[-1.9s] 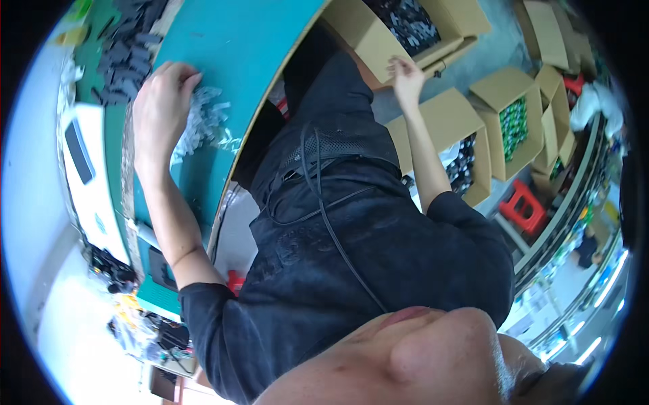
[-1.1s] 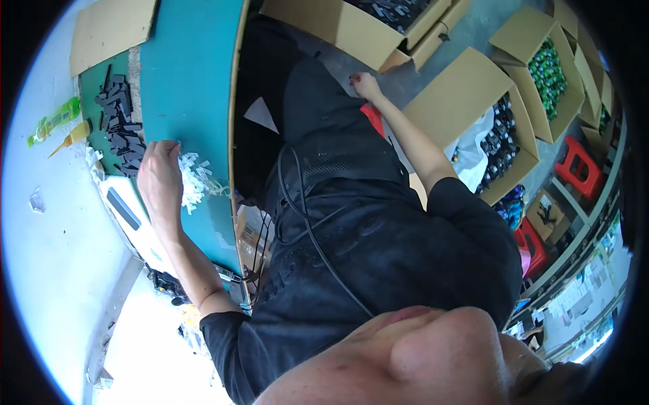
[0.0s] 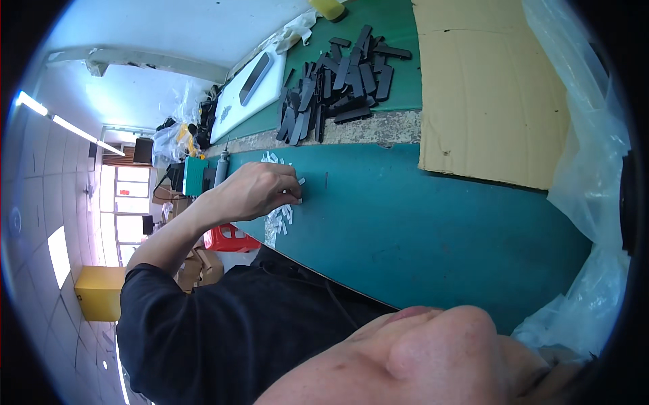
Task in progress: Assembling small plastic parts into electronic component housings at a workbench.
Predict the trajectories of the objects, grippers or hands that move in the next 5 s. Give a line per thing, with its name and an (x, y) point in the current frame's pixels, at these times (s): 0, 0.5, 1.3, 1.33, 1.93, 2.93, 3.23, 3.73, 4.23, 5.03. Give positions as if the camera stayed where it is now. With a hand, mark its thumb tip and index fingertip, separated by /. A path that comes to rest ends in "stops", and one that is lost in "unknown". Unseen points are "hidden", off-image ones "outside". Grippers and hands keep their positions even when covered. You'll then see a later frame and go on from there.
right hand: (397, 321)/(401, 313) (396, 315)/(398, 306) (399, 318)/(401, 311) (398, 319)/(400, 312) (393, 323)/(393, 318) (399, 319)/(399, 315) (396, 322)/(396, 318) (398, 307)/(400, 304) (491, 329)/(497, 326) (326, 214)/(341, 203)

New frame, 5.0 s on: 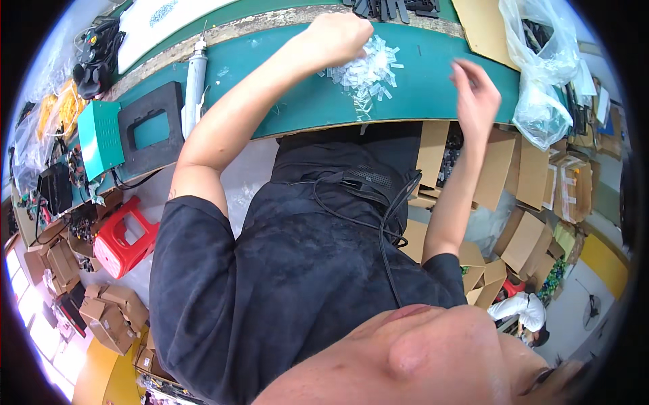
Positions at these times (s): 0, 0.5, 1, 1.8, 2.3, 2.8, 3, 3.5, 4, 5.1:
black plastic housing: hidden (387, 7) (402, 16) (442, 39) (451, 45) (454, 48) (432, 60) (416, 72) (473, 114) hidden
small clear plastic strip: hidden hidden (389, 21) (441, 16) (451, 32) hidden hidden hidden hidden hidden
left hand: (359, 52)/(360, 40) (366, 45)/(366, 43) (382, 20)/(372, 24) (439, 9)/(442, 9) (447, 22)/(447, 20) (445, 37)/(446, 31) (429, 36)/(430, 29) (406, 67)/(411, 61) (398, 62)/(396, 56) (420, 20)/(417, 19)
right hand: (457, 68)/(457, 63) (384, 11)/(395, 12) (400, 15)/(402, 16) (449, 42)/(448, 31) (454, 49)/(457, 39) (450, 53)/(456, 42) (431, 64)/(438, 52) (415, 75)/(421, 65) (473, 117)/(478, 112) (409, 21)/(414, 20)

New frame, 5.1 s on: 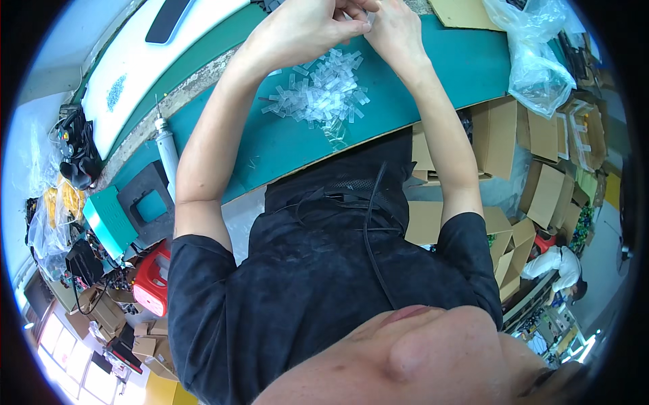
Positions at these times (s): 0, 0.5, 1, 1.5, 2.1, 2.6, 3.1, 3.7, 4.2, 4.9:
black plastic housing: hidden (406, 26) (414, 39) (416, 33) (416, 38) (392, 71) (392, 74) hidden hidden hidden
small clear plastic strip: (370, 18) outside (405, 27) (405, 25) hidden hidden hidden hidden hidden hidden
left hand: (369, 21)/(368, 17) (378, 1)/(377, 2) (397, 17)/(393, 14) (394, 17)/(389, 15) (404, 28)/(398, 23) (377, 65)/(381, 53) (376, 63)/(376, 54) (353, 69)/(350, 66) (363, 51)/(358, 48) (378, 15)/(371, 17)
right hand: (366, 14)/(371, 11) (410, 31)/(403, 19) (415, 47)/(416, 33) (418, 45)/(420, 24) (405, 47)/(407, 34) (394, 74)/(396, 62) (394, 77)/(397, 65) (498, 123)/(503, 119) (392, 4)/outside (414, 29)/(410, 21)

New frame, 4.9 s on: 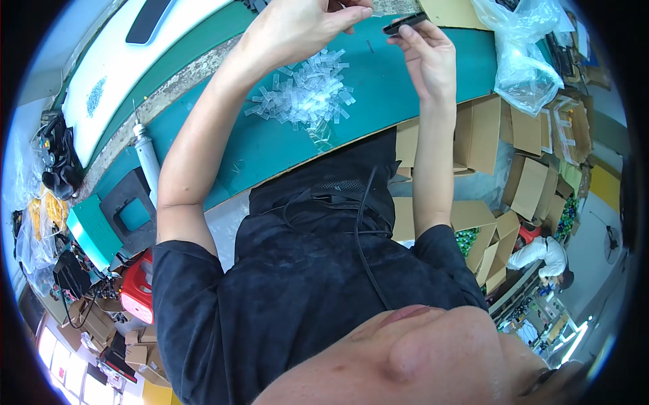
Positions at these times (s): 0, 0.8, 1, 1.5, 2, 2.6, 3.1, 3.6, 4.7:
black plastic housing: (405, 23) (394, 43) (393, 49) (371, 69) (415, 75) (459, 99) hidden hidden hidden
left hand: (368, 14)/(361, 16) (379, 36)/(376, 25) (368, 31)/(365, 20) (355, 64)/(358, 57) (362, 49)/(360, 39) (359, 40)/(354, 35) (338, 62)/(336, 59) (342, 74)/(343, 71) (370, 14)/(369, 15)
right hand: (403, 28)/(399, 20) (391, 51)/(392, 36) (389, 56)/(393, 42) (376, 71)/(380, 63) (419, 79)/(428, 71) (465, 109)/(469, 101) (488, 121)/(491, 117) outside outside

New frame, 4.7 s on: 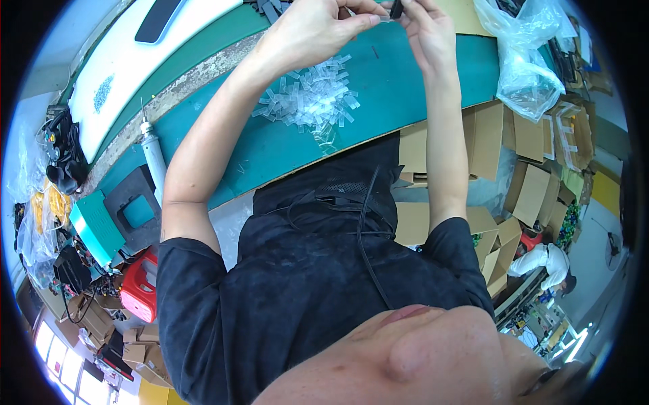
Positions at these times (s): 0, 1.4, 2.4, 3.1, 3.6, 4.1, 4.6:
black plastic housing: (396, 8) (399, 43) (372, 70) hidden hidden hidden hidden
small clear plastic strip: (385, 19) (391, 38) hidden hidden hidden hidden hidden
small clear plastic strip: hidden hidden hidden hidden hidden (376, 20) (389, 17)
left hand: (373, 20)/(371, 21) (383, 28)/(376, 26) (354, 57)/(353, 50) (342, 59)/(334, 59) (346, 54)/(345, 50) (372, 24)/(370, 22) (377, 14)/(376, 17)
right hand: outside (400, 50)/(402, 33) (374, 73)/(381, 59) (479, 129)/(485, 126) (368, 1)/outside outside (405, 35)/(399, 21)

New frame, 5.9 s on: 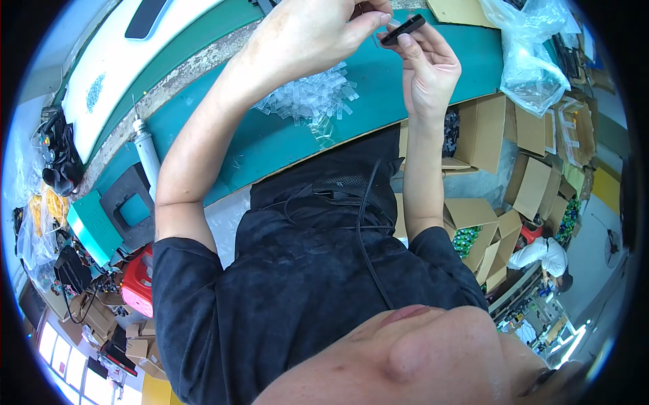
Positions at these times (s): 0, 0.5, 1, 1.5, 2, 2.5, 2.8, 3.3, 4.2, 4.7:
black plastic housing: (403, 30) (395, 33) (380, 50) (368, 57) (375, 52) (438, 93) (478, 135) hidden hidden hidden
black plastic housing: hidden hidden hidden hidden hidden hidden hidden hidden (415, 19) (413, 34)
small clear plastic strip: hidden hidden hidden hidden hidden hidden hidden hidden (374, 30) (401, 28)
left hand: (384, 14)/(375, 11) (383, 25)/(377, 17) (365, 38)/(362, 28) (348, 53)/(341, 51) (368, 52)/(360, 41) (356, 23)/(350, 18) (329, 38)/(317, 36) (333, 46)/(322, 43) (371, 23)/(370, 24) (387, 17)/(390, 15)
right hand: (406, 37)/(411, 17) (394, 40)/(400, 23) (383, 54)/(387, 39) (373, 60)/(379, 50) (385, 57)/(392, 45) (442, 98)/(448, 89) (486, 138)/(491, 136) (370, 9)/(372, 2) (411, 27)/(412, 9) (409, 41)/(402, 27)

